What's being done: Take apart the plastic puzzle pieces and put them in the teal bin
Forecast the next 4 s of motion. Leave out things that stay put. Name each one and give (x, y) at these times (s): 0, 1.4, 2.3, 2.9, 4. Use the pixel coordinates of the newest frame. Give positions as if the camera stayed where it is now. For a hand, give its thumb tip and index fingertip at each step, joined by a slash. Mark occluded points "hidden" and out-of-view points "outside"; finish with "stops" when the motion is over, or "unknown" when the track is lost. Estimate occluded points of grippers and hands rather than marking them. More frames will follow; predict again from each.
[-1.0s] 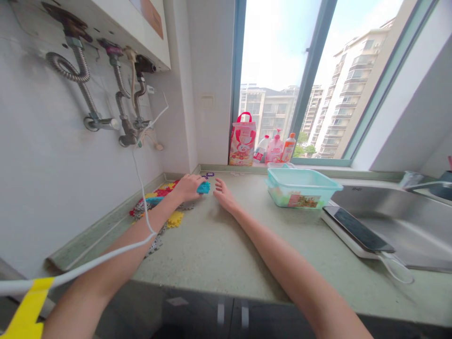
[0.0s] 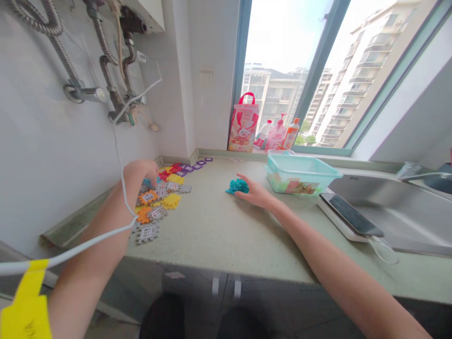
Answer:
stack of teal puzzle pieces: (238, 186) (237, 189) (232, 197) (235, 196) (235, 200)
blue puzzle piece: hidden (223, 193) (216, 210) stops
right hand: (238, 192)/(237, 174) (244, 189)/(242, 187) (238, 190)/(238, 189) (235, 192)/(232, 182) (234, 193)/(232, 182)

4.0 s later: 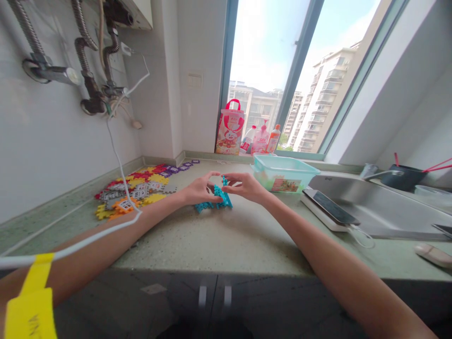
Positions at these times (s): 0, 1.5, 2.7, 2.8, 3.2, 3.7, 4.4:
single teal puzzle piece: hidden (216, 176) (271, 214) stops
left hand: (222, 201)/(221, 176) (218, 181)/(211, 158) (214, 182)/(217, 180) (215, 182)/(218, 179) (219, 184)/(224, 180) (220, 185)/(222, 181) (222, 208)/(217, 196)
right hand: (222, 189)/(220, 179) (224, 179)/(220, 174) (225, 184)/(223, 183) (225, 184)/(224, 183) (224, 196)/(225, 184) (226, 197)/(220, 184) (228, 205)/(219, 189)

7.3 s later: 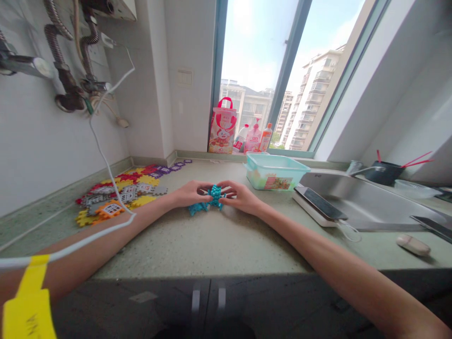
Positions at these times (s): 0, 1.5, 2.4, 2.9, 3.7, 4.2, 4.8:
stack of teal puzzle pieces: (215, 196) (213, 197) (216, 199) (216, 200) (218, 200) (236, 176) (269, 165)
left hand: (214, 200)/(220, 189) (209, 202)/(214, 189) (205, 198)/(214, 184) (210, 206)/(217, 187) (208, 192)/(206, 198) (201, 182)/(202, 189) (203, 185)/(202, 191)
right hand: (219, 202)/(217, 188) (219, 202)/(222, 203) (225, 197)/(220, 194) (220, 211)/(214, 188) (218, 210)/(217, 198) (237, 182)/(237, 172) (280, 150)/(291, 142)

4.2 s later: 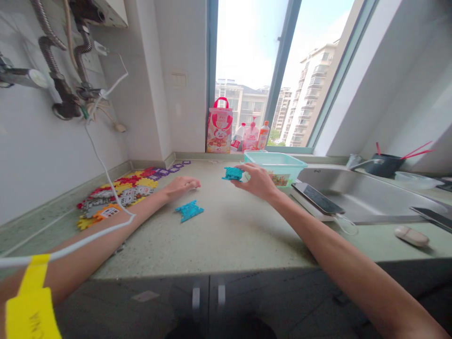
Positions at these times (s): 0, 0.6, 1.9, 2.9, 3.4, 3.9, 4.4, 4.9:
stack of teal puzzle pieces: (232, 174) (265, 162) hidden hidden hidden hidden hidden hidden
blue puzzle piece: (189, 211) (189, 211) (224, 180) hidden hidden hidden hidden hidden
orange puzzle piece: (107, 212) (107, 212) (107, 212) (107, 212) (107, 212) (107, 212) (130, 213) (169, 204)
left hand: (199, 182)/(200, 188) (201, 184)/(200, 190) (200, 183)/(201, 188) (198, 184)/(199, 186) (165, 156)/(162, 158) unknown
right hand: (234, 180)/(234, 170) (275, 147)/(286, 139) (228, 183)/(222, 181) (248, 171)/(243, 165) (230, 191)/(223, 186) (227, 190)/(222, 188) (208, 185)/(206, 185) (171, 206)/(165, 202)

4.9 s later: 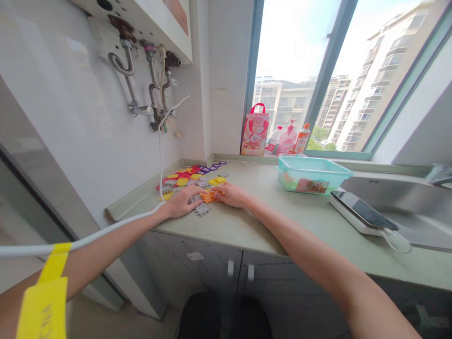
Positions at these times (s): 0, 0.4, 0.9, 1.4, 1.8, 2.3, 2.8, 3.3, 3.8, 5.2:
orange puzzle piece: (208, 196) (211, 196) (227, 181) (304, 147) hidden hidden hidden hidden hidden hidden
orange puzzle piece: hidden hidden hidden (199, 182) (203, 179) (209, 183) (221, 190) (308, 148) hidden hidden
left hand: (202, 202)/(208, 194) (206, 198)/(212, 188) (196, 184)/(197, 181) (198, 183)/(197, 179) (201, 183)/(200, 175) (207, 190)/(216, 189) (211, 194)/(217, 192) (183, 174)/(182, 172) (173, 180)/(175, 177) (171, 184)/(170, 184)
right hand: (214, 196)/(209, 192) (210, 199)/(210, 194) (221, 184)/(230, 185) (296, 147)/(300, 147) (305, 152)/(307, 156) (223, 192)/(221, 182) (221, 194)/(220, 192) (311, 150)/(313, 145) (270, 163)/(272, 170) (208, 219)/(200, 204)

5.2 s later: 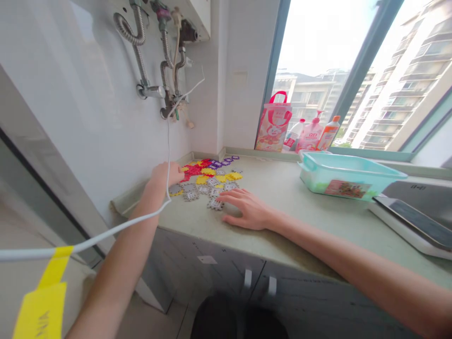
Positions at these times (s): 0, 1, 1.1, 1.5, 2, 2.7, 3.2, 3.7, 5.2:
bunch of gray puzzle pieces: (214, 196) (200, 197) (201, 195) (214, 197) (244, 206) (272, 203) stops
yellow puzzle piece: hidden hidden hidden (224, 188) (224, 188) (253, 186) (244, 195) hidden hidden
left hand: (181, 176)/(180, 177) (191, 177)/(200, 178) (191, 179)/(200, 179) (204, 175)/(212, 176) (214, 190)/(220, 188) (250, 189)/(253, 190) (240, 198)/(243, 196) unknown
right hand: (224, 219)/(215, 201) (194, 212)/(196, 196) (190, 210)/(192, 193) (194, 214)/(191, 200) (247, 217)/(232, 209) (258, 203)/(258, 205) (259, 197)/(254, 189) (257, 202)/(254, 198) (275, 185)/(274, 181)

